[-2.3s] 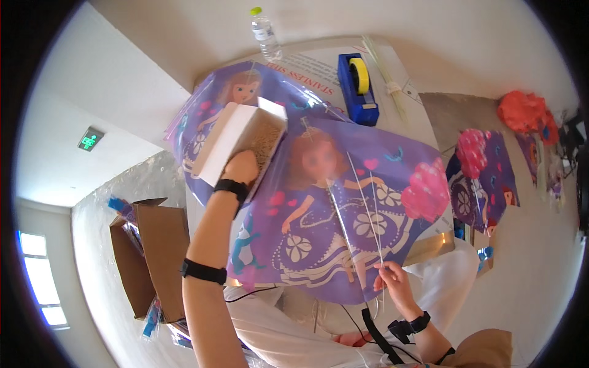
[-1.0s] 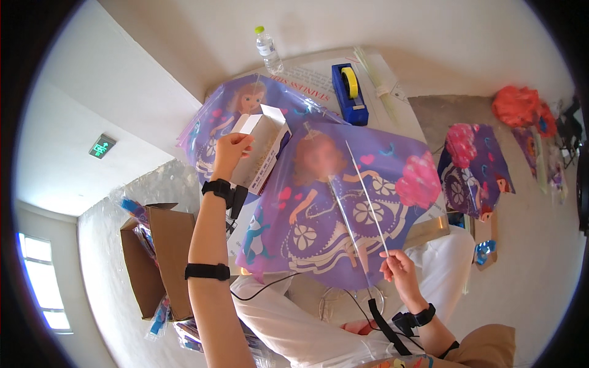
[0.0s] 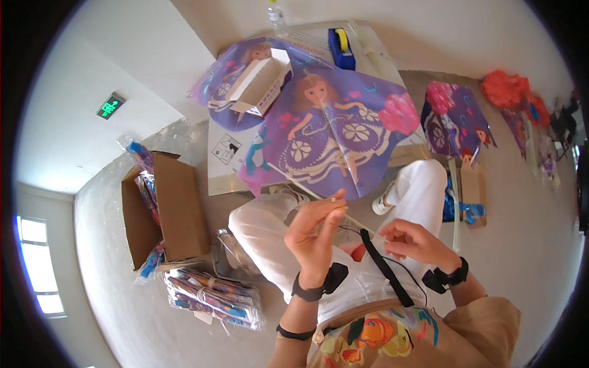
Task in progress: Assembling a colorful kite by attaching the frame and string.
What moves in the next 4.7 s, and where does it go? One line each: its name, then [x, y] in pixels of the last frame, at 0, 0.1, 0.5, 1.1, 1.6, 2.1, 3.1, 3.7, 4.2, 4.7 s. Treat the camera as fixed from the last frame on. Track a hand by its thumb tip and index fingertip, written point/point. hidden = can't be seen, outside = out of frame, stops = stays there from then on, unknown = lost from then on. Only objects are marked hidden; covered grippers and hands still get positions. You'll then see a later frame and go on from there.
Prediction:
thin white kite rod: [327, 201] [345, 207] [357, 234] [351, 233] [347, 231] [353, 236] [365, 239] [362, 244] [353, 232] [348, 226]
thin white kite rod: [327, 201] [345, 207] [357, 234] [351, 233] [347, 231] [353, 236] [365, 239] [362, 244] [353, 232] [350, 228]
small white plastic connector: hidden hidden [325, 234] [319, 223] [319, 226] [321, 229] [327, 242] [323, 246] [331, 225] [335, 220]
left hand: [338, 210]/[338, 202] [364, 223]/[365, 216] [316, 239]/[322, 227] [316, 225]/[317, 214] [317, 227]/[319, 217] [320, 230]/[320, 221] [323, 244]/[323, 231] [323, 250]/[323, 239] [328, 230]/[329, 222] [321, 225]/[327, 221]
right hand: [387, 243]/[381, 242] [378, 238]/[369, 232] [380, 244]/[382, 241] [383, 244]/[382, 242] unknown

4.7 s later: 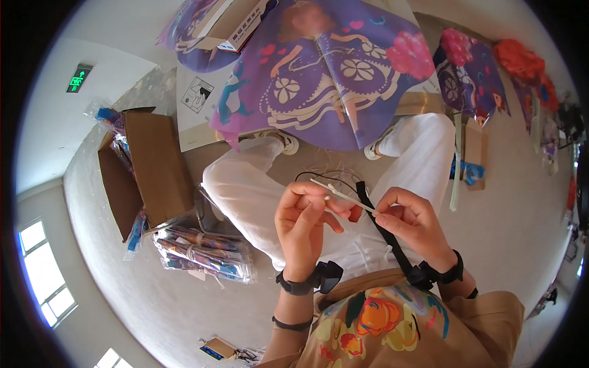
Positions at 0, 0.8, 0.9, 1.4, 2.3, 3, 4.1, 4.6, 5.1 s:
thin white kite rod: [350, 199] [354, 202] [355, 202] [362, 189] [362, 192] hidden [326, 103] [391, 35] [419, 76]
thin white kite rod: [352, 201] [350, 205] [351, 205] [364, 211] [364, 213] hidden [271, 71] [267, 43] [327, 22]
small white plastic connector: [332, 189] [336, 187] [337, 186] [353, 172] [350, 182] hidden hidden [380, 29] hidden
left hand: [315, 199]/[322, 193] [331, 198]/[324, 196] [332, 198]/[325, 196] [339, 203]/[325, 205] [337, 207]/[325, 207] [403, 203]/[396, 198] [331, 110]/[334, 108] [230, 73]/[235, 75] [333, 109]/[321, 77]
right hand: [377, 217]/[378, 215] [376, 224]/[382, 216] [376, 225]/[382, 216] [380, 217]/[384, 215] [383, 219]/[387, 214] [424, 175]/[424, 173] [347, 107]/[350, 104] [408, 46]/[410, 45] [396, 76]/[394, 67]

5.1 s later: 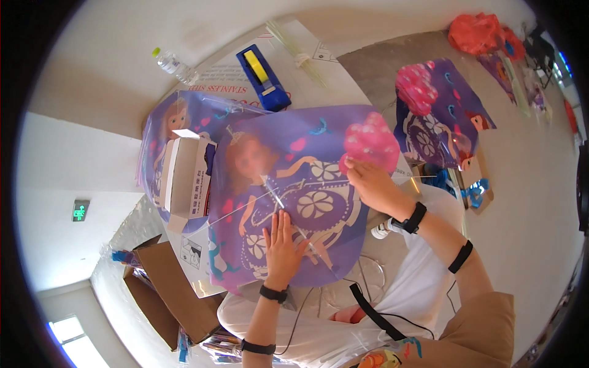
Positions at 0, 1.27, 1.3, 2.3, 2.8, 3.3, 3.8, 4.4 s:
purple princess kite sheet: [290, 193] [305, 189] stops
thin white kite rod: [382, 168] [339, 171] [339, 171] [345, 156] stops
left hand: [308, 239]/[286, 213] [314, 173]/[316, 172] [316, 172]/[319, 172] [302, 166]/[292, 160] [310, 172]/[295, 148] stops
right hand: [357, 181]/[352, 172] [329, 177]/[325, 168] [328, 178]/[324, 167] [346, 163]/[349, 156] [347, 165]/[349, 158] [350, 164]/[352, 154] [350, 163]/[353, 155] [350, 163]/[355, 159]

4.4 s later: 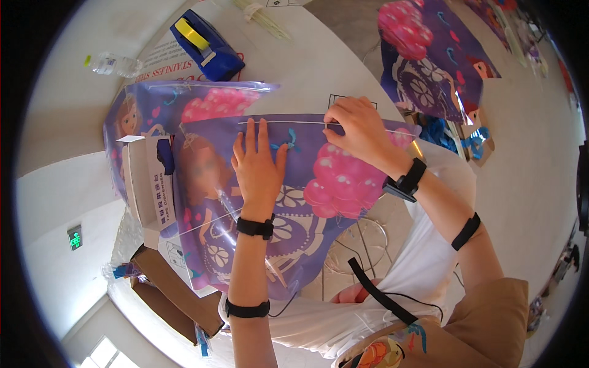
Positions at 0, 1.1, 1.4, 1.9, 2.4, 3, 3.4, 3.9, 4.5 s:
thin white kite rod: [327, 123] [321, 125] [314, 125] [314, 126] [320, 123] [314, 124] [309, 126] [314, 126] [319, 123]
small white plastic connector: hidden [316, 128] [302, 131] [306, 130] stops
left hand: [282, 146]/[263, 122] [268, 158]/[250, 133] [265, 167]/[242, 144] [266, 165]/[245, 142] [266, 165]/[245, 140] [267, 165]/[246, 140] [267, 165]/[246, 141] [265, 167]/[245, 141] [276, 196]/[253, 167]
right hand: [331, 129]/[336, 124] [330, 133]/[324, 120] [322, 130]/[316, 123] [329, 125]/[326, 121] [332, 123]/[330, 117] [313, 132]/[313, 124] [311, 134]/[312, 129] [317, 142]/[310, 123] [363, 184]/[353, 158]

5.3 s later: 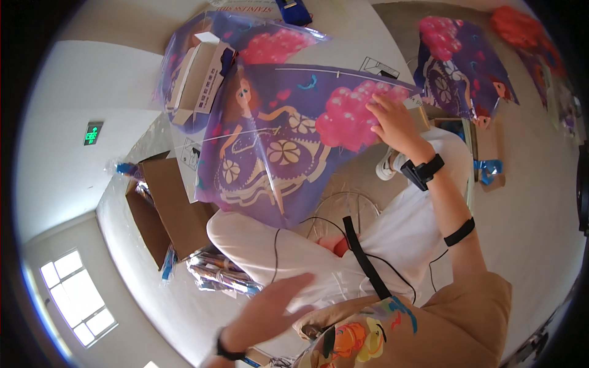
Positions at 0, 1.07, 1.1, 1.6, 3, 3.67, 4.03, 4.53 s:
purple princess kite sheet: [281, 138] [281, 138] [281, 138] [301, 134] [286, 131] stops
left hand: [314, 309]/[310, 277] [283, 109]/[283, 82] [282, 109]/[283, 83] [300, 123]/[303, 96] [304, 110]/[303, 84] [304, 108]/[297, 79] stops
right hand: [376, 125]/[369, 104] [428, 87]/[427, 79] [426, 88]/[426, 80] [389, 136]/[383, 124] [392, 101]/[388, 92] [365, 80]/[363, 74] stops

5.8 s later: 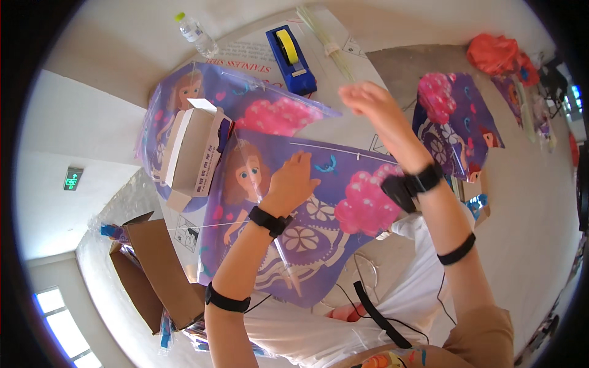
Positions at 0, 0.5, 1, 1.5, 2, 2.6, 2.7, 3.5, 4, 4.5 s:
strip of clear tape: hidden hidden [305, 68] [326, 126] [333, 165] [335, 169] [331, 171] [354, 162] [345, 280] hidden
left hand: [313, 182]/[305, 154] [304, 118]/[305, 112] [310, 96]/[310, 83] [295, 88]/[304, 84] [298, 72]/[302, 83] [302, 86]/[293, 89] [300, 85]/[293, 86] [250, 138]/[248, 139] [213, 335]/[205, 329] unknown
right hand: [345, 100]/[342, 94] [297, 65]/[306, 69] [300, 59]/[300, 65] [348, 175]/[345, 179] [366, 265]/[368, 270] [369, 261]/[372, 265] [377, 260]/[379, 262] [438, 191]/[440, 181] [452, 237]/[456, 235] [457, 344]/[461, 342]

